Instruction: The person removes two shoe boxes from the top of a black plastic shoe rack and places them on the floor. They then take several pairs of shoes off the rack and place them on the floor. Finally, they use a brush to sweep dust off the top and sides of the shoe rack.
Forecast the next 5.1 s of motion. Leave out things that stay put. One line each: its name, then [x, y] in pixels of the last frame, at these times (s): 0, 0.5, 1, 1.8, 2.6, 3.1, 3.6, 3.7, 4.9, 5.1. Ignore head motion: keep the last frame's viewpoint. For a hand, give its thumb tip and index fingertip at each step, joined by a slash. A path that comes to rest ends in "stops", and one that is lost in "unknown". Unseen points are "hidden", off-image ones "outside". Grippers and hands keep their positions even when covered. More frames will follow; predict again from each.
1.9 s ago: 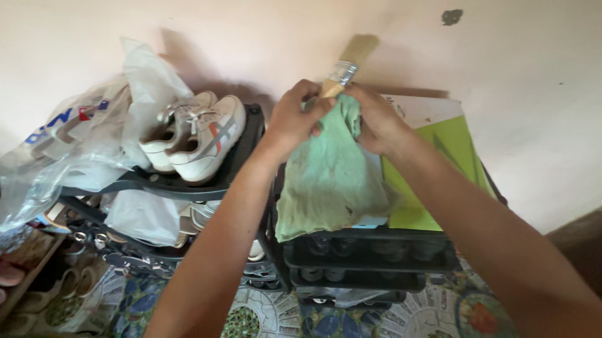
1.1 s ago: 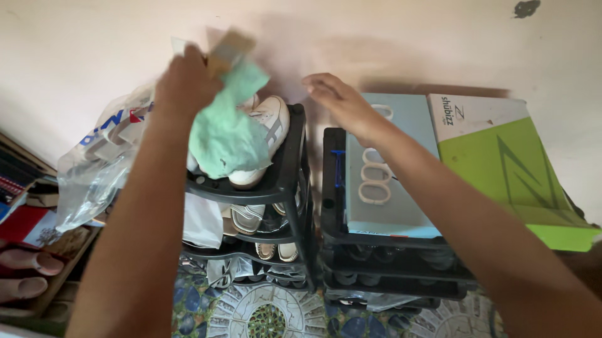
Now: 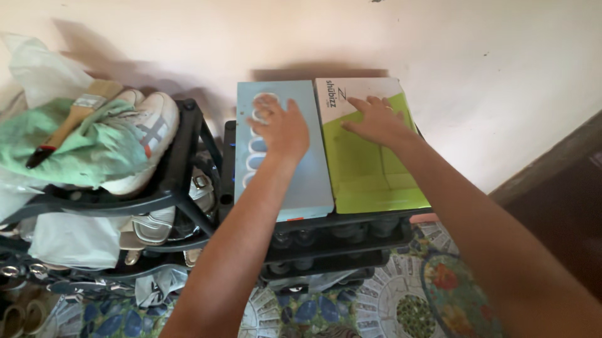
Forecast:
white plastic ring holder: [259, 143] [300, 130] [321, 123] [270, 106] [56, 116] [50, 131] stops
left hand: [292, 124]/[285, 104] [306, 126]/[300, 109] [332, 127]/[317, 98] [279, 126]/[261, 112] [48, 132]/[50, 122] [262, 125]/[248, 125] [271, 130]/[250, 140] [269, 131]/[249, 142] [259, 122]/[258, 129] [264, 122]/[252, 125]
right hand: [343, 127]/[350, 97] [330, 139]/[335, 105] [329, 108]/[328, 97] [333, 117]/[331, 108] [323, 135]/[327, 116] [350, 127]/[363, 105] [315, 152]/[328, 134] [315, 152]/[328, 135] [333, 138]/[332, 130] [334, 136]/[333, 126]

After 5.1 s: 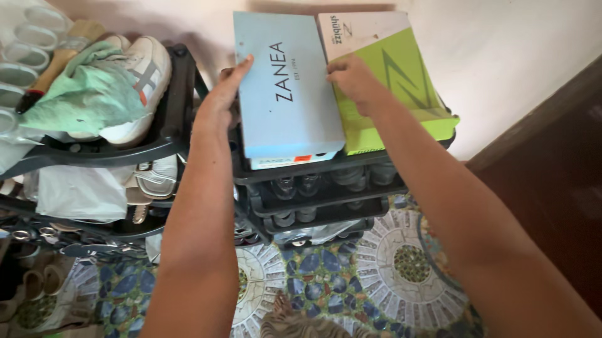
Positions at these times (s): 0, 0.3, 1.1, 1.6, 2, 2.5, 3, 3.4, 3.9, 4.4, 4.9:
light blue ZANEA shoe box: [287, 87] [284, 81] [281, 138] [278, 242] [272, 283] [276, 291] [293, 270] [283, 272] [248, 266] [201, 244] [154, 264]
lime green shoe box: [386, 82] [386, 82] [386, 82] [386, 82] [386, 82] [386, 82] [320, 88] [321, 88] [314, 82] [297, 71] [314, 81]
left hand: [252, 60]/[240, 70] [247, 53]/[240, 58] [221, 113]/[238, 105] [231, 247]/[237, 210] [223, 297]/[221, 256] [238, 314]/[233, 267] [256, 289]/[247, 244] [243, 297]/[236, 252] [186, 304]/[217, 259] [143, 290]/[175, 250] [89, 314]/[125, 273]
right hand: [328, 78]/[328, 68] [336, 80]/[329, 66] [317, 106]/[299, 107] [304, 208]/[302, 186] [300, 251]/[299, 220] [440, 123]/[451, 124] [374, 95]/[383, 109] [353, 102]/[354, 113] [353, 91]/[350, 105] [331, 107]/[349, 93] [362, 98]/[359, 89]

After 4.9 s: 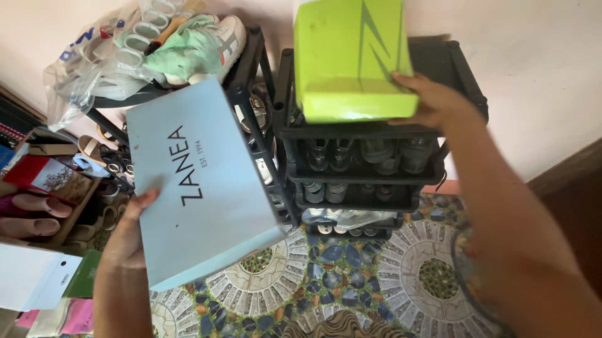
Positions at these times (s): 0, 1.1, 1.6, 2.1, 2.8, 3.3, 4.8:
light blue ZANEA shoe box: [199, 183] [291, 265] [306, 281] [298, 274] [297, 277] [315, 264] [315, 264]
lime green shoe box: [354, 56] [362, 273] [353, 285] [337, 276] [334, 277] [336, 271] [336, 271]
pair of glossy black loafers: [329, 155] [329, 155] [329, 155] [329, 155] [329, 155] [329, 155] [346, 177]
left hand: [151, 194]/[178, 186] [272, 268]/[272, 252] [295, 283]/[289, 267] [291, 275]/[284, 262] [298, 268]/[299, 257] [359, 215]/[360, 211] [346, 181]/[334, 161]
right hand: [395, 76]/[397, 75] [394, 296]/[397, 281] [373, 302]/[379, 292] [355, 292]/[366, 288] [342, 271]/[349, 261] [358, 231]/[355, 219] [353, 184]/[364, 169]

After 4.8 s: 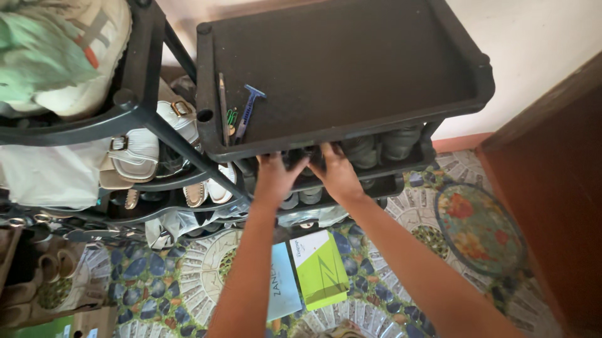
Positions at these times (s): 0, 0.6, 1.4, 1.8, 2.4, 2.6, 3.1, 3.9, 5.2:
pair of glossy black loafers: [296, 160] [287, 179] [277, 204] [272, 214] [257, 273] [261, 277] [274, 274] [281, 272] [289, 280]
black lace-up sneaker: [360, 150] [360, 150] [360, 150] [338, 156] [315, 193] [314, 218] [321, 244] [324, 267] [336, 267]
left hand: [302, 162]/[279, 138] [268, 201]/[257, 191] [297, 242]/[254, 228] [267, 239]/[242, 226] [241, 283]/[213, 269] [253, 284]/[228, 271] [269, 284]/[251, 276] [281, 283]/[267, 281] [325, 246]/[324, 242]
right hand: [312, 164]/[322, 140] [312, 178]/[316, 160] [312, 247]/[291, 224] [320, 182]/[311, 137] [322, 218]/[328, 194] [329, 253]/[334, 226] [354, 292]/[357, 268] [335, 291]/[336, 276] [331, 241]/[327, 230]

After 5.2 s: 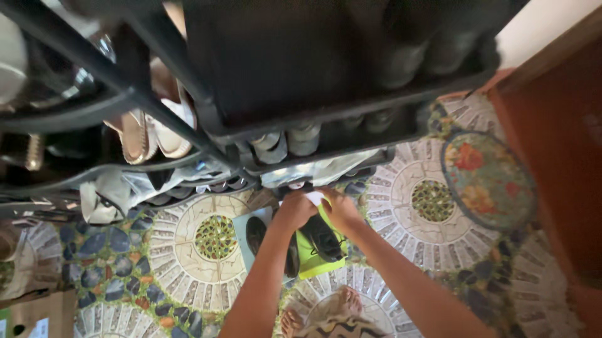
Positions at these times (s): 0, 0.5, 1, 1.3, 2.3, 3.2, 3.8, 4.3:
black lace-up sneaker: [322, 235] [322, 235] [322, 235] [322, 235] hidden [309, 231] [308, 230] [296, 227]
black lace-up sneaker: hidden outside outside outside [279, 162] [345, 225] [336, 228] [321, 223]
left hand: [316, 208]/[315, 204] [404, 73]/[405, 17] [405, 75]/[387, 35] [406, 50]/[399, 5] [293, 201]/[244, 137] [318, 262]/[318, 250] [320, 260]/[319, 248] [302, 256]/[292, 247]
right hand: [323, 202]/[317, 189] [440, 47]/[463, 4] outside outside [295, 259]/[308, 223] [362, 260]/[360, 246] [349, 262]/[347, 251] [330, 263]/[330, 253]

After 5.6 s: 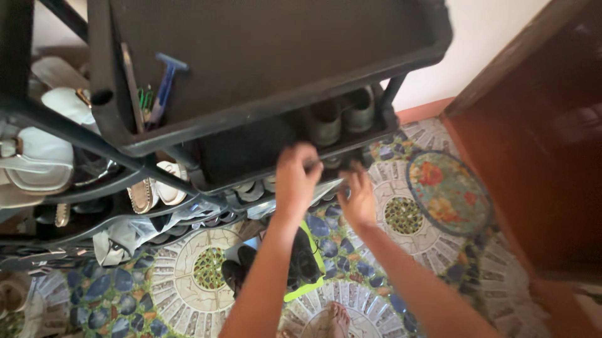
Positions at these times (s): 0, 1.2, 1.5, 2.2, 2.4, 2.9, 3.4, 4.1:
pair of black heeled shoes: [340, 116] [304, 149] [281, 168] [218, 255] [214, 331] outside [218, 327] [184, 319]
left hand: [321, 165]/[314, 153] [307, 186]/[285, 170] [296, 200]/[276, 177] [239, 294]/[251, 256] outside/[240, 301] [261, 337]/[261, 302] [235, 333]/[227, 312] [207, 327]/[199, 318]
right hand: [341, 188]/[342, 172] [326, 160]/[333, 146] [308, 178]/[310, 162] [267, 275]/[266, 247] [254, 327]/[257, 292] [266, 296]/[264, 284] [270, 283]/[274, 274] [255, 304]/[261, 297]

